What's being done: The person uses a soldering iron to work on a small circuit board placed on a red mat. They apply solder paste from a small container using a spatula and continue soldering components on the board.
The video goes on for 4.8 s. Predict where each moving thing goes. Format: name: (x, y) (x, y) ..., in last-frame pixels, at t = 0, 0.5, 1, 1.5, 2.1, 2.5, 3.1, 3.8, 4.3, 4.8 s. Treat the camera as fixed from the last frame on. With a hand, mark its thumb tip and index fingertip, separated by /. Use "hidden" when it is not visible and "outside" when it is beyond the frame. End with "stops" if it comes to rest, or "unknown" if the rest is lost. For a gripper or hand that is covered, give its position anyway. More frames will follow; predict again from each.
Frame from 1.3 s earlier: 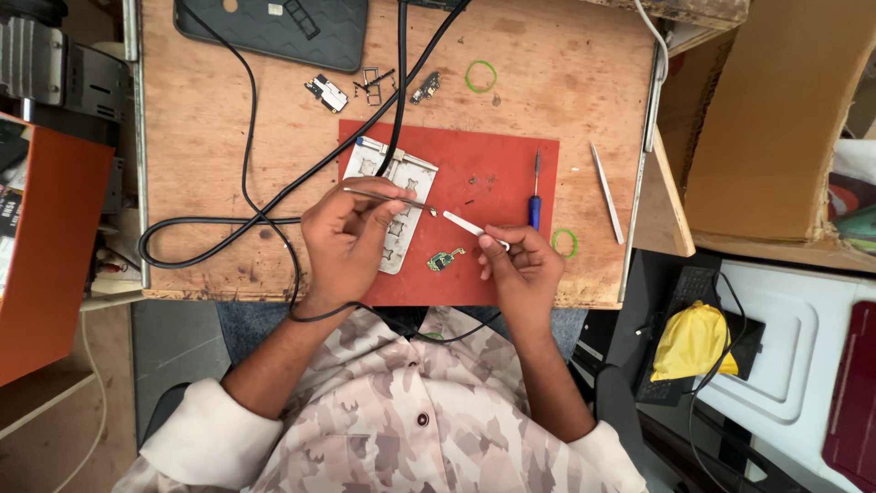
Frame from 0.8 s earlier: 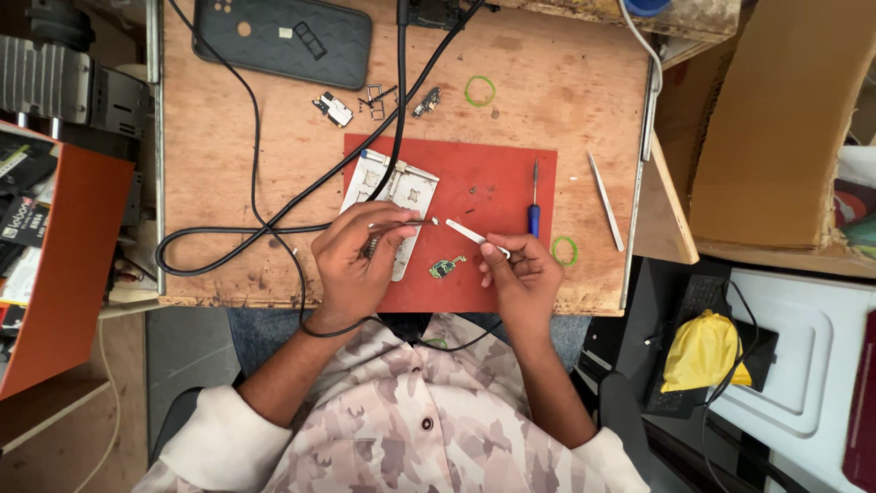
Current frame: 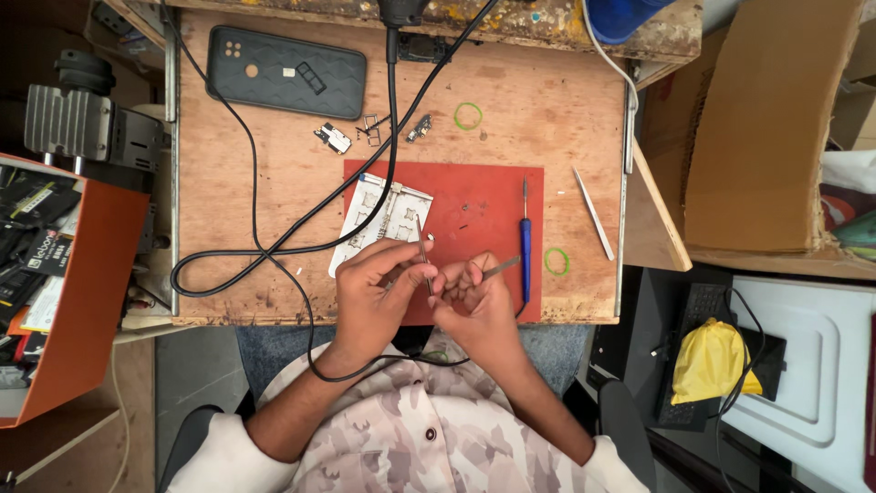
thin metal spatula: (426, 267) (433, 263) (430, 247) (408, 261) hidden hidden (409, 278) (412, 286) (428, 297) (423, 294)
flat metal blade tool: (490, 273) (498, 277) (513, 290) (520, 277) (520, 259) (516, 259) (516, 259) (503, 265) (473, 273) (465, 274)
left hand: (429, 266)/(426, 247) (436, 288)/(452, 255) (431, 269)/(420, 261) (419, 262)/(429, 254) (415, 266)/(423, 258) (414, 268)/(425, 260) (415, 269)/(425, 261) (421, 275)/(431, 265) (421, 298)/(438, 276) (423, 293)/(437, 269)
right hand: (435, 304)/(467, 283) (439, 298)/(473, 283) (445, 283)/(486, 283) (458, 276)/(499, 273) (473, 264)/(506, 259) (471, 266)/(503, 259) (470, 266)/(502, 259) (457, 267)/(493, 261) (440, 261)/(471, 272) (440, 256)/(471, 273)

